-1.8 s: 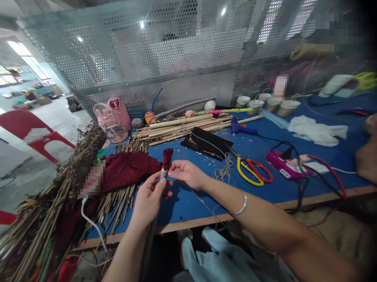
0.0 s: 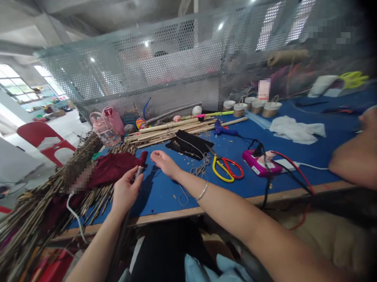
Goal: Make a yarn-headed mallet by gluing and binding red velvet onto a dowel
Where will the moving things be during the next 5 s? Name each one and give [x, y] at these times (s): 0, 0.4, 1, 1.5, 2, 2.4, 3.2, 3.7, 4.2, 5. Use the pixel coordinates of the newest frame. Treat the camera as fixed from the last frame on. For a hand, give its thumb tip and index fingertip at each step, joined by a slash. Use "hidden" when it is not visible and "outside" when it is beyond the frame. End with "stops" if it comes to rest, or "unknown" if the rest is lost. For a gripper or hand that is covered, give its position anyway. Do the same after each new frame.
grey yarn-wrapped dowel with red velvet head: [140, 172] [149, 172] [130, 198] [128, 212] [142, 183] [145, 177] [149, 184] [142, 181] [144, 181] [144, 174]
loose grey yarn: [199, 170] [198, 170] [183, 170] [185, 174] [191, 179] [192, 179] [191, 180] [187, 172] [171, 185] [190, 177]
left hand: [146, 174]/[141, 167] [151, 176]/[149, 167] [141, 176]/[141, 173] [139, 174]/[145, 175] [148, 183]/[150, 178] [148, 179]/[152, 180] [153, 183]/[155, 183] [144, 184]/[149, 181] [144, 183]/[151, 180] [147, 175]/[151, 174]
right hand: [151, 154]/[151, 155] [145, 164]/[152, 173] [143, 173]/[146, 176] [139, 172]/[145, 171] [143, 179]/[150, 179] [142, 177]/[153, 178] [147, 180]/[153, 180] [181, 143]/[184, 136] [170, 180]/[173, 176] [141, 173]/[150, 173]

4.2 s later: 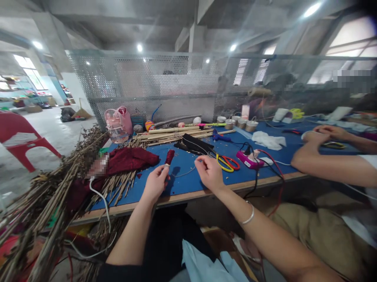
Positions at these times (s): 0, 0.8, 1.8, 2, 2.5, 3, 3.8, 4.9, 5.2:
grey yarn-wrapped dowel with red velvet head: [167, 166] [167, 161] [167, 166] [166, 165] [158, 188] [158, 188] [167, 165] stops
loose grey yarn: [192, 168] [207, 163] stops
left hand: [170, 166]/[171, 167] [171, 161]/[170, 162] [172, 167]/[167, 161] [171, 167]/[168, 161] [171, 164]/[166, 162] [172, 165]/[168, 163] [172, 166]/[167, 158] [170, 165]/[167, 161] [170, 164]/[167, 162]
right hand: [193, 163]/[192, 162] [168, 158]/[170, 161] [168, 160]/[169, 161] stops

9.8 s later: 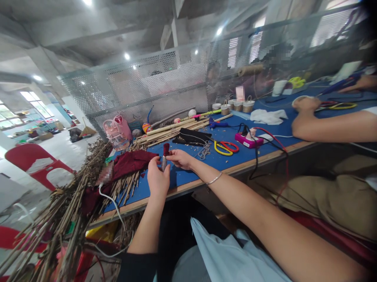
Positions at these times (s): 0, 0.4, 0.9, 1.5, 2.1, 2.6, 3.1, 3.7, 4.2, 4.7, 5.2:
grey yarn-wrapped dowel with red velvet head: [164, 164] [164, 162] [164, 162] [164, 163] [163, 164] [160, 192] [163, 164] [159, 193] [164, 165] [159, 193] [163, 164]
left hand: [169, 165]/[161, 157] [166, 163]/[164, 160] [167, 164]/[164, 157] [167, 163]/[161, 159] [169, 164]/[163, 154] [169, 162]/[168, 159] [167, 164]/[163, 159] [164, 161]/[162, 159] [168, 166]/[164, 160] [166, 163]/[163, 160] [168, 167]/[162, 156]

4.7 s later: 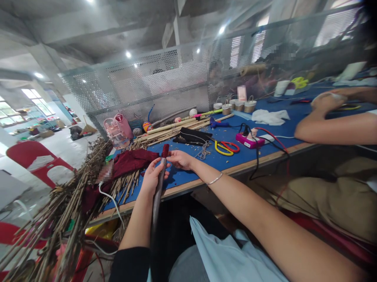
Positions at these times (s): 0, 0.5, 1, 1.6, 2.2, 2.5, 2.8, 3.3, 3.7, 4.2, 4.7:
grey yarn-wrapped dowel with red velvet head: [158, 192] [163, 164] [160, 192] [163, 163] [164, 165] [163, 162] [163, 166] [163, 164] [164, 166] [160, 192] [163, 164]

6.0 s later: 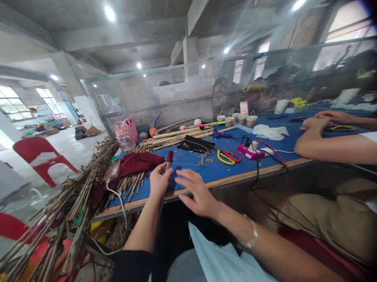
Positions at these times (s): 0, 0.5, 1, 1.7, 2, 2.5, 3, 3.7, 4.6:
grey yarn-wrapped dowel with red velvet head: [167, 167] [168, 166] [167, 166] [169, 166] [167, 170] [161, 190] [168, 162] stops
light blue garment: [224, 260] [235, 261] [249, 261] [249, 261] hidden hidden hidden hidden hidden
left hand: [172, 167]/[167, 162] [172, 167]/[167, 162] [173, 167]/[168, 162] [173, 168]/[169, 162] [172, 167]/[166, 162] [166, 161]/[168, 162] [173, 163]/[168, 157] [172, 165]/[165, 158] [171, 165]/[166, 159]

